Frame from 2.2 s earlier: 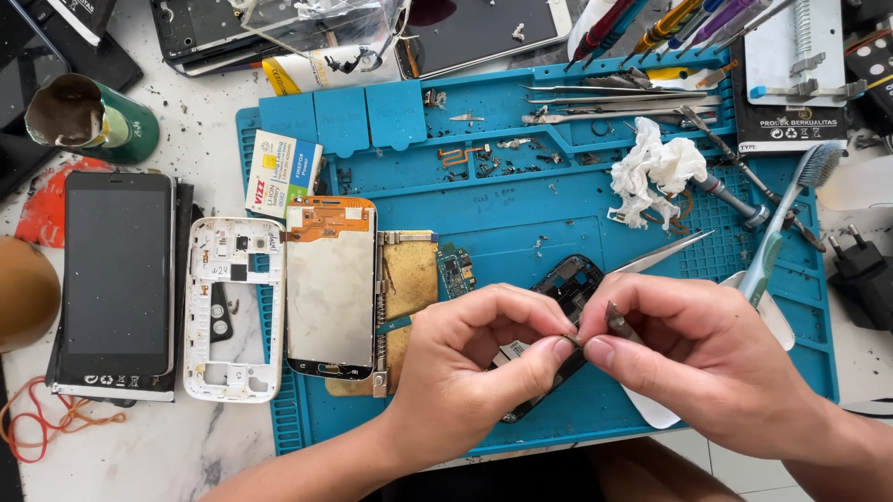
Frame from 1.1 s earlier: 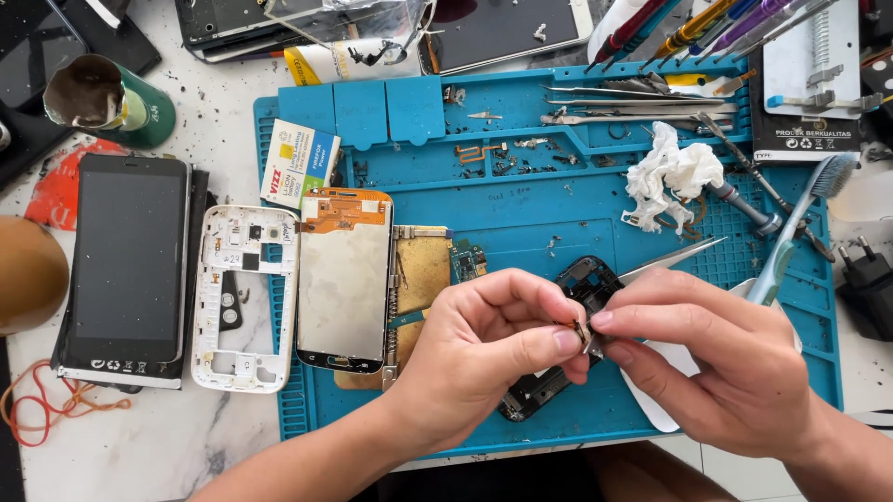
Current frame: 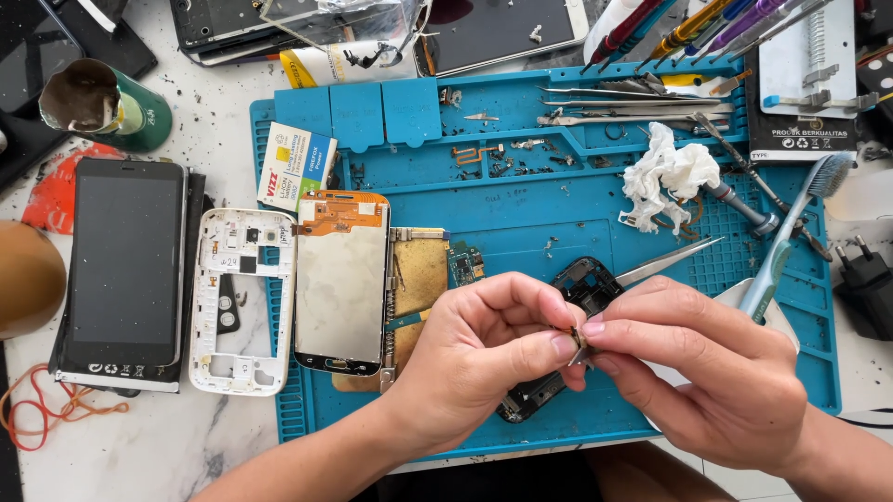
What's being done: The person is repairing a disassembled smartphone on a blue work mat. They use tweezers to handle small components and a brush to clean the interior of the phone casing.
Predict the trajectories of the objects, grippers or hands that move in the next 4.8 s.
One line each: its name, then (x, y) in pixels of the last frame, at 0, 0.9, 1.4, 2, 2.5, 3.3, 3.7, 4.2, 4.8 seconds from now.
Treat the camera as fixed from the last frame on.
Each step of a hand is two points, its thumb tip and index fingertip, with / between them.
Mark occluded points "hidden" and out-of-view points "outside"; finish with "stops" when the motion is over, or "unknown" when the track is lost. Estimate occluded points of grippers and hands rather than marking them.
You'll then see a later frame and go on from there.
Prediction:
craft knife with white handle: (582, 354) (582, 355) (582, 356) (584, 361) (581, 359) (579, 351) (579, 349) (688, 286) (810, 216)
left hand: (569, 346)/(565, 323) (571, 347)/(573, 325) (571, 350)/(568, 330) (574, 357)/(571, 332) (576, 362)/(563, 339) (572, 360)/(559, 335) (572, 356)/(563, 334) (589, 374)/(574, 348) (580, 353)/(568, 335)
right hand: (605, 356)/(595, 332) (608, 359)/(595, 337) (608, 357)/(596, 336) (615, 368)/(598, 342) (603, 363)/(597, 342) (594, 358)/(586, 337) (593, 354)/(583, 334) (607, 347)/(592, 327) (733, 180)/(752, 172)

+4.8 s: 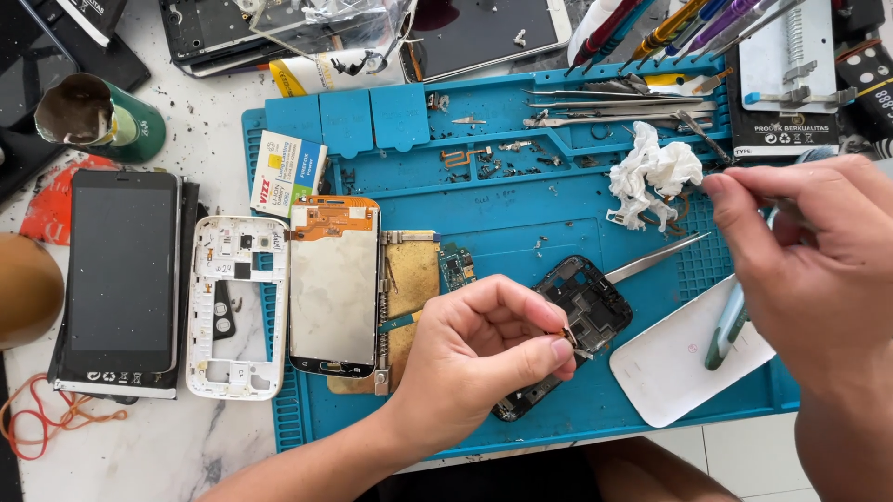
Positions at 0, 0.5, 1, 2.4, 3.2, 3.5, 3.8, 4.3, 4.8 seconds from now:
craft knife with white handle: (788, 209) (724, 309) (656, 341) (647, 331) (598, 331) (595, 333) (592, 335) (580, 344) (585, 336)
left hand: (565, 349)/(553, 331) (562, 341)/(565, 319) (577, 359)/(571, 327) (564, 335)/(569, 330) (559, 331)/(567, 330) (562, 335)/(570, 332) (561, 335)/(570, 335) (563, 341)/(571, 335) (563, 344)/(571, 343)
right hand: (714, 175)/(731, 167) (629, 301)/(624, 278) (595, 346)/(585, 333) (588, 332)/(587, 322) (602, 351)/(594, 300) (599, 353)/(591, 307) (597, 355)/(585, 311) (595, 357)/(572, 320) (597, 357)/(576, 340)

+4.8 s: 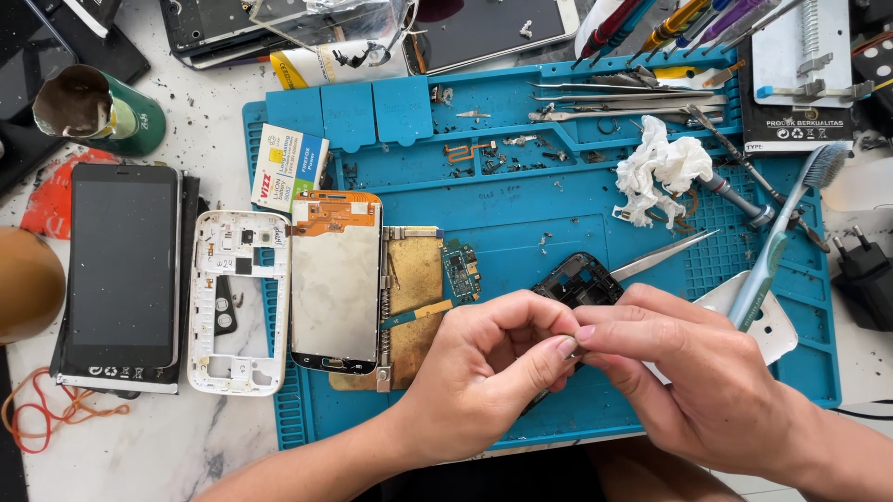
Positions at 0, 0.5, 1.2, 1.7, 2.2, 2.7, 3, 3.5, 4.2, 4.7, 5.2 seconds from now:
tiny flex cable component: (576, 349) (583, 336) (578, 319) (583, 324) (593, 348) (586, 343) (588, 343) (586, 344) (582, 339) stops
craft knife with white handle: (593, 336) (597, 329) (734, 279) (649, 322) (643, 321) (613, 331) (600, 350) (586, 358) (586, 353) (582, 348) (584, 345)
left hand: (570, 344)/(578, 343) (573, 345)/(578, 339) (573, 333)/(588, 323) (576, 341)/(591, 333) (585, 356)/(583, 353) (572, 337)/(578, 346) (573, 346)/(584, 351) (572, 342)/(581, 355) (567, 339)/(579, 348) (565, 338)/(572, 347) (565, 346)/(571, 351)
right hand: (605, 357)/(584, 340) (619, 333)/(605, 306) (644, 269)/(651, 251) (595, 327)/(592, 319) (602, 329)/(601, 351) (627, 340)/(589, 282) (617, 357)/(615, 345) (619, 360)/(608, 348) (611, 360)/(607, 346) (605, 357)/(603, 343) (602, 352)/(606, 343)

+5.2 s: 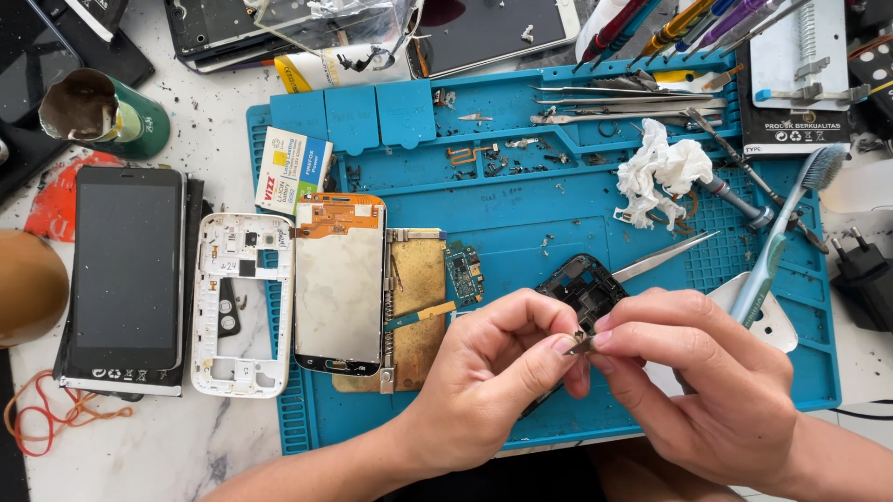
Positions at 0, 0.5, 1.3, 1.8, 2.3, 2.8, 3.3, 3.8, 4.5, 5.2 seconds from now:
craft knife with white handle: (586, 346) (604, 358) (587, 347) (580, 343) (638, 320) (640, 334) (658, 325) (588, 345) (582, 350) (579, 353)
right hand: (604, 352)/(607, 343) (624, 365)/(627, 353) (604, 358)/(607, 343) (599, 351)/(600, 340) (627, 326)/(633, 309) (597, 344)/(592, 339) (628, 326)/(624, 340) (609, 354)/(571, 295) (600, 355)/(579, 329) (595, 358)/(580, 333)

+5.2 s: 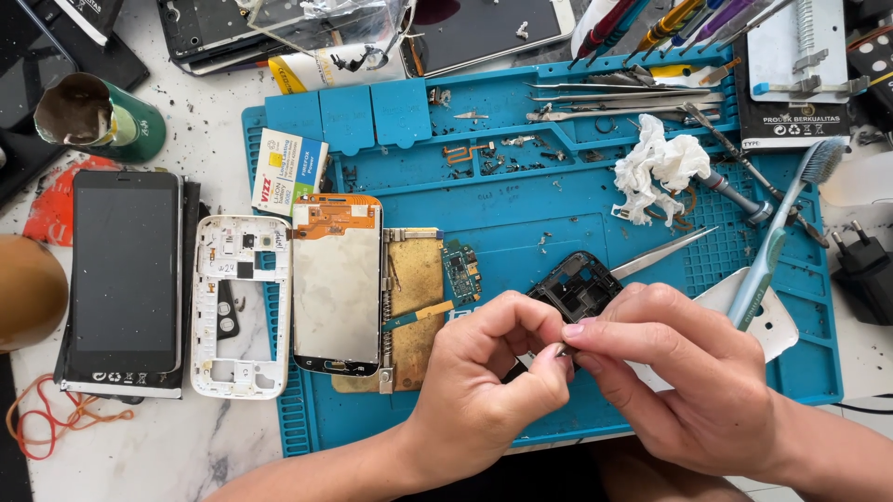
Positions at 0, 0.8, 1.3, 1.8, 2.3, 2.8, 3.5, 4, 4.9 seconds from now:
tiny flex cable component: (564, 349) (575, 357) (576, 363) (573, 363) (578, 354) (572, 350) (565, 341) (563, 333) (571, 334)
craft knife with white handle: (572, 351) (601, 359) (599, 363) (581, 366) (591, 350) (633, 273) (672, 243) (698, 223) (745, 238)
left hand: (567, 356)/(560, 352) (567, 359)/(568, 360) (569, 367)/(570, 362) (570, 370)/(570, 362) (570, 368)/(565, 365) (567, 356)/(562, 359) (554, 336)/(550, 344) (551, 325)/(548, 338) (561, 327)/(560, 334)
right hand: (588, 357)/(572, 331) (593, 369)/(586, 340) (591, 374)/(585, 348) (591, 369)/(583, 346) (605, 350)/(595, 328) (632, 292)/(647, 260) (666, 213)/(642, 174) (661, 204)/(662, 206) (583, 347)/(575, 334)

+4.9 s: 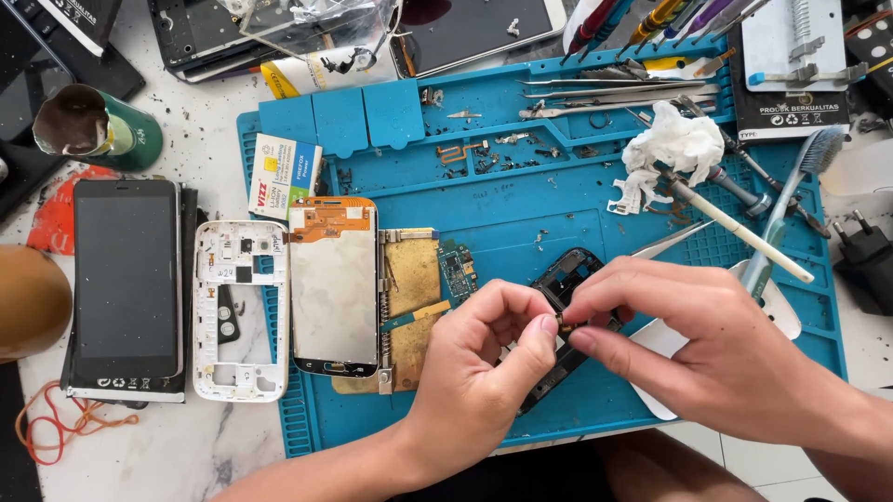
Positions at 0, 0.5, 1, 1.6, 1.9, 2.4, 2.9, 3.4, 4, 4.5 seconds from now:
tiny flex cable component: (564, 329) (581, 320) (571, 332) (554, 340) (553, 339) (551, 339) (552, 335) (577, 326) (580, 302) (655, 271)
left hand: (553, 322)/(553, 330) (538, 305)/(539, 344) (563, 337)/(566, 328) (549, 344)/(548, 344) (548, 344)/(547, 344) (546, 344)/(545, 344) (550, 338)/(548, 340) (559, 326)/(555, 331) (532, 307)/(546, 331) (594, 363)/(572, 298)
right hand: (575, 342)/(568, 329) (593, 334)/(596, 338) (580, 343)/(581, 351) (560, 357)/(569, 361) (562, 359)/(567, 360) (560, 359)/(565, 361) (560, 355)/(565, 356) (592, 312)/(593, 328) (593, 310)/(590, 304) (665, 278)/(663, 271)

